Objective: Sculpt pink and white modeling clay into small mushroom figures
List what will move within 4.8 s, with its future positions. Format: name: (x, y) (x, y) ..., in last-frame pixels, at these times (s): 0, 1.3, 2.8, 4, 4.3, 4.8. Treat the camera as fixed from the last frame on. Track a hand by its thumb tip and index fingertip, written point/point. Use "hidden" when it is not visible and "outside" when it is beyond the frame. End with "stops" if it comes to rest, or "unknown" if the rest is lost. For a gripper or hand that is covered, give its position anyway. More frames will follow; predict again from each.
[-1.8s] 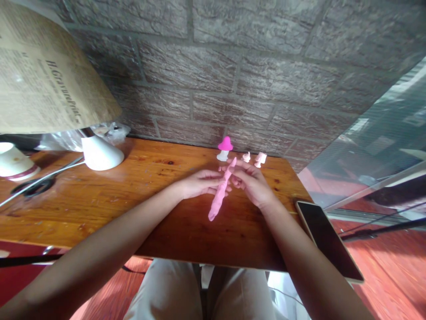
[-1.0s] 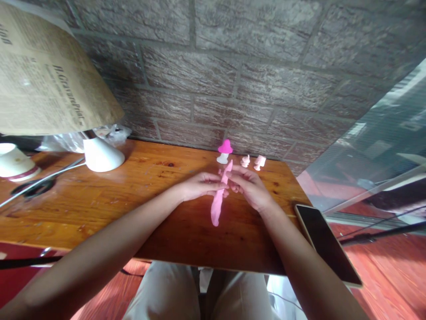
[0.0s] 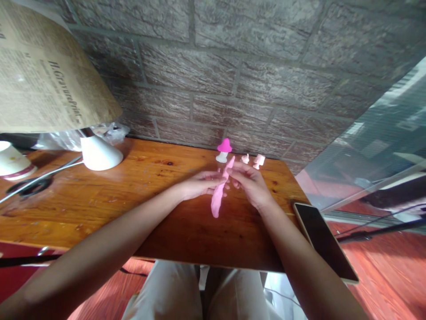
long pink clay roll: (221, 187) (225, 177) (227, 180) stops

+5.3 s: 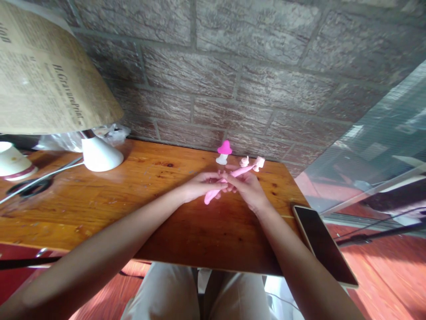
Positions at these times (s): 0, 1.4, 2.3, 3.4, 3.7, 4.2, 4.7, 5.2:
long pink clay roll: (228, 180) (229, 178) (228, 177) (230, 174) (231, 174) stops
left hand: (229, 186)/(230, 184) (228, 182)/(229, 183) (228, 181)/(226, 182) (228, 179)/(229, 184) (227, 175)/(229, 184) (229, 179)/(229, 185) (228, 180)/(229, 185) (229, 184)/(228, 188)
right hand: (223, 174)/(222, 169) (224, 172)/(225, 167) (225, 173)/(226, 168) (227, 170)/(228, 167) (228, 169)/(229, 165) (228, 168)/(228, 165) (231, 167)/(231, 164) (232, 166)/(232, 165)

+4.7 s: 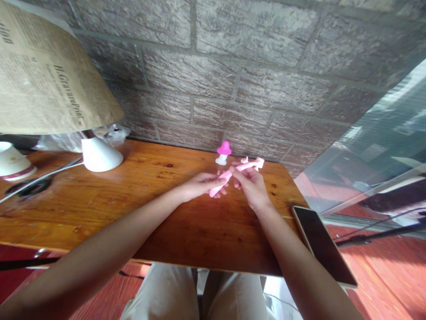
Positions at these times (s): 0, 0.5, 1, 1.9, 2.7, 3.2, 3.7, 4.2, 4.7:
long pink clay roll: (232, 173) (233, 174) (238, 170) (241, 169) (240, 170) (236, 174) (234, 178) (233, 176) (232, 180)
left hand: (228, 182)/(228, 186) (228, 186)/(228, 189) (228, 184)/(229, 188) (225, 186)/(225, 181) (228, 188)/(227, 183) (231, 194)/(232, 189) (231, 191)/(235, 190) (230, 187)/(234, 187) (230, 186)/(233, 191)
right hand: (231, 168)/(231, 166) (231, 168)/(231, 167) (237, 165)/(237, 163) (239, 163)/(239, 165) (234, 167)/(235, 170) (230, 170)/(232, 175) (228, 172)/(231, 177) (228, 172)/(230, 180) (223, 177)/(222, 177)

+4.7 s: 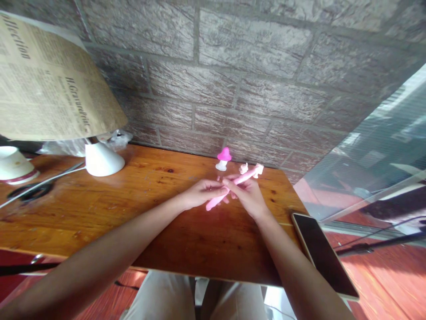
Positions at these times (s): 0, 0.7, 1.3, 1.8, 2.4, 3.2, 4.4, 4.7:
long pink clay roll: (232, 186) (233, 183) (238, 180) (237, 177) (237, 173) (234, 172) (229, 176) (230, 177)

